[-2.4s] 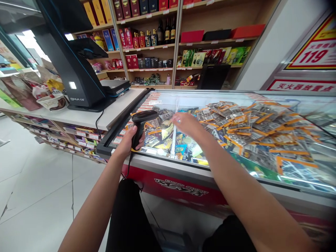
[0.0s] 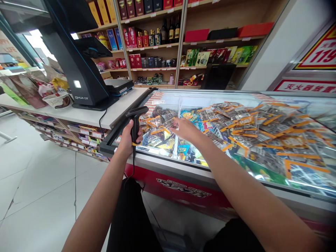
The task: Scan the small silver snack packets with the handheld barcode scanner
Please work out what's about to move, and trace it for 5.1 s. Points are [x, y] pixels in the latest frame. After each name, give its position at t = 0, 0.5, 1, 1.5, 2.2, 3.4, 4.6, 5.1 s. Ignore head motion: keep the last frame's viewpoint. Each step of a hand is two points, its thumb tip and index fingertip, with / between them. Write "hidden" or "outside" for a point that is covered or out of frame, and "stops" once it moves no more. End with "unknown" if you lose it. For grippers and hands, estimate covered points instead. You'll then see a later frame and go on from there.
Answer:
black handheld barcode scanner: [136, 118] [137, 118] [146, 122] [149, 124] [153, 129] [149, 125] [154, 128] [152, 126]
small silver snack packet with orange edges: hidden hidden [196, 119] [189, 115] [178, 110] hidden hidden hidden
small silver snack packet with orange edges: hidden hidden hidden hidden hidden hidden [179, 111] [172, 126]
left hand: [135, 116]/[137, 130] [136, 118]/[137, 130] [141, 125]/[144, 134] [143, 128]/[147, 134] [148, 132]/[146, 139] [145, 129]/[147, 136] [148, 132]/[148, 138] [147, 130]/[149, 137]
right hand: [170, 128]/[171, 127] [194, 117]/[201, 114] [189, 121]/[203, 111] [188, 119]/[190, 113] [176, 113]/[181, 111] [201, 127]/[203, 122] [176, 110]/[181, 112] [168, 129]/[167, 127]

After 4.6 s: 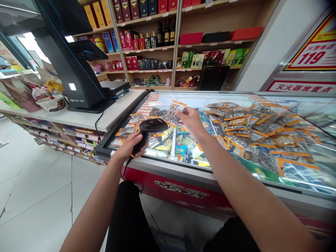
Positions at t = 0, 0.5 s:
small silver snack packet with orange edges: [175, 113] [168, 128]
right hand: [172, 111]/[177, 114] [165, 131]/[164, 129]

